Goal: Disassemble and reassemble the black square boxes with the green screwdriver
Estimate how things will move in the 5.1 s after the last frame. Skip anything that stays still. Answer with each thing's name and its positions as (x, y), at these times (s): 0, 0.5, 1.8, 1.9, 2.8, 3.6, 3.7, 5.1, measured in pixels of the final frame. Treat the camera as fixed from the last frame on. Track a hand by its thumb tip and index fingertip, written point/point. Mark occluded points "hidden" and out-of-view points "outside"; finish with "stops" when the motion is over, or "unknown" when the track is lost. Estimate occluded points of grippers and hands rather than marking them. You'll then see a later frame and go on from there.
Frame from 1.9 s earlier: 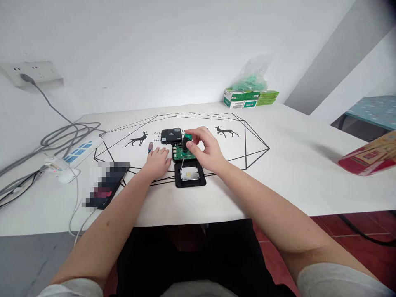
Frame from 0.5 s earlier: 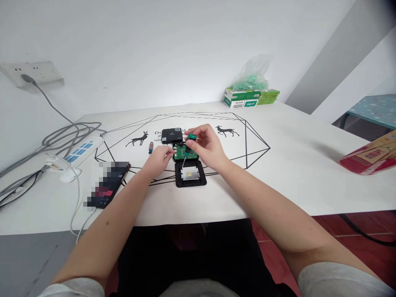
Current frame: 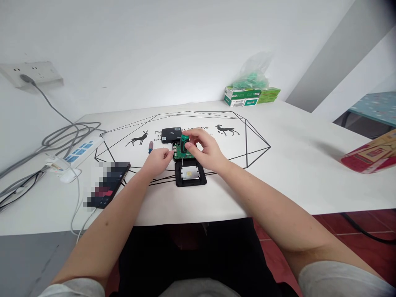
green and black screwdriver: (184, 146) (190, 143) (181, 148) (183, 146) (191, 135) (185, 143) (183, 148) (184, 152)
left hand: (173, 152)/(164, 160) (177, 154)/(176, 154) (176, 159)/(177, 160) (176, 160)/(178, 160) (179, 161)/(180, 162) (182, 172)/(181, 175) (183, 175)/(183, 179) (160, 154)/(163, 152)
right hand: (186, 143)/(182, 136) (183, 145)/(189, 136) (180, 148)/(179, 137) (182, 146)/(181, 135) (193, 138)/(198, 125) (185, 146)/(186, 132) (182, 149)/(181, 135) (187, 148)/(182, 142)

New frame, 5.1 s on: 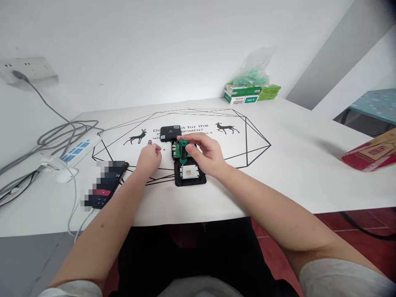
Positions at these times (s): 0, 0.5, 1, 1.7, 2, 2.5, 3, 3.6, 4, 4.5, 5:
green and black screwdriver: (183, 152) (184, 151) (189, 150) (184, 151) (188, 149) (181, 153) (188, 150) (184, 152) (185, 153) (179, 150) (199, 128)
left hand: (159, 153)/(162, 151) (159, 153)/(166, 149) (160, 151)/(165, 153) (161, 152)/(164, 155) (163, 152)/(164, 155) (162, 152)/(164, 155) (163, 153)/(164, 155) (162, 152)/(164, 155) (162, 152)/(164, 155) (162, 151)/(165, 155) (176, 156)/(178, 159)
right hand: (186, 147)/(181, 141) (190, 143)/(181, 139) (180, 154)/(188, 141) (189, 144)/(182, 140) (181, 153)/(191, 141) (187, 149)/(176, 141) (180, 152)/(189, 140) (191, 145)/(179, 143) (189, 145)/(180, 142) (178, 158)/(172, 140) (197, 130)/(205, 110)

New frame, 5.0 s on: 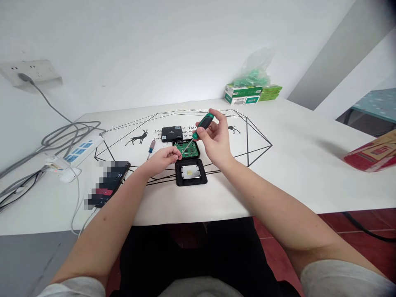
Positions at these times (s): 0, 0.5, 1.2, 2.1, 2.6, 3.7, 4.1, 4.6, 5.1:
green and black screwdriver: (200, 129) (197, 132) (190, 139) (195, 147) (195, 146) (194, 148) (194, 147) (199, 145) (197, 149)
left hand: (177, 157)/(179, 159) (181, 161)/(181, 163) (182, 162)/(187, 163) (179, 160)/(177, 148) stops
right hand: (198, 130)/(207, 110) (193, 136)/(200, 115) (190, 144)/(187, 122) (193, 150)/(185, 134) (192, 149)/(186, 133) (192, 152)/(183, 135) (190, 151)/(183, 136) (192, 144)/(196, 137) (201, 141)/(191, 139)

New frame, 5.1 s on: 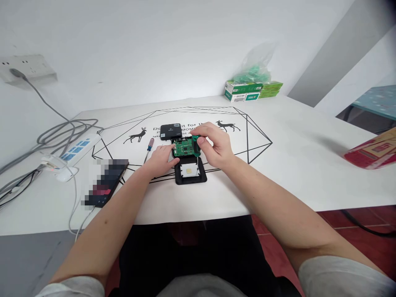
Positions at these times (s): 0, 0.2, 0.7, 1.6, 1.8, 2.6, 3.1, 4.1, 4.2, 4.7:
green and black screwdriver: (196, 147) (197, 147) (200, 143) (200, 142) (200, 142) (204, 143) (200, 144) (203, 142) stops
right hand: (200, 138)/(190, 137) (201, 138)/(190, 135) (191, 141)/(198, 135) (191, 140)/(201, 134) (191, 141)/(198, 137) (194, 135)/(206, 134) (199, 135)/(196, 135) (193, 136)/(209, 135) (192, 137)/(208, 135) (197, 138)/(204, 134)

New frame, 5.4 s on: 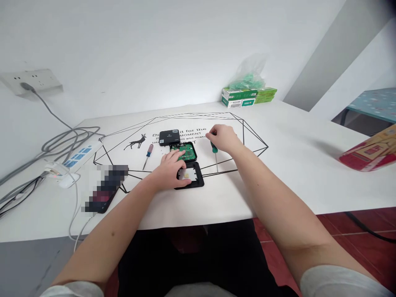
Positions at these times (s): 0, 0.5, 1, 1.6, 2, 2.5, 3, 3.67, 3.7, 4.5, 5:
black square cover with metal plate and label: (189, 175) (185, 161) (150, 142) (179, 153) (184, 159) (183, 162) stops
black square box with green circuit board: (184, 153) (184, 153) (181, 163) (184, 170) stops
left hand: (188, 182)/(183, 175) (187, 167)/(180, 160) (149, 137)/(148, 139) (179, 162)/(168, 143) (168, 159)/(162, 149) (170, 162)/(169, 151) (178, 171)/(174, 157) (179, 174)/(174, 157) (179, 174)/(175, 157) (175, 168)/(170, 148) (161, 143)/(162, 142)
right hand: (207, 134)/(209, 137) (195, 149)/(195, 146) (190, 174)/(191, 173) (184, 171)/(173, 147) (190, 173)/(180, 152) (188, 176)/(179, 157) (188, 179)/(178, 158) (191, 171)/(186, 152) (191, 171)/(186, 152) (190, 179)/(180, 155) (206, 149)/(214, 144)

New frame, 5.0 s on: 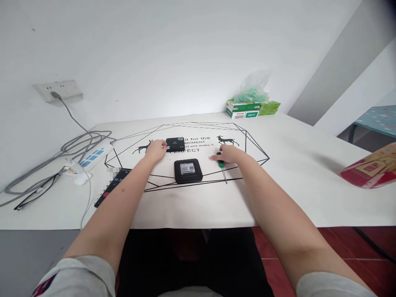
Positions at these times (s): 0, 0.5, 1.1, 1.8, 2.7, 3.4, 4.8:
green and black screwdriver: (221, 161) (199, 148) (189, 153) (195, 152) (194, 151) (195, 148) (195, 152)
left hand: (167, 148)/(168, 148) (165, 146)/(168, 149) (161, 149)/(165, 147) (178, 172)/(177, 164) (178, 175)/(179, 166) (180, 182)/(180, 163) (170, 164)/(171, 159)
right hand: (209, 157)/(217, 152) (202, 143)/(204, 147) (192, 152)/(194, 150) (199, 146)/(199, 147) (198, 146)/(200, 147) (199, 143)/(203, 145) (199, 145)/(200, 146)

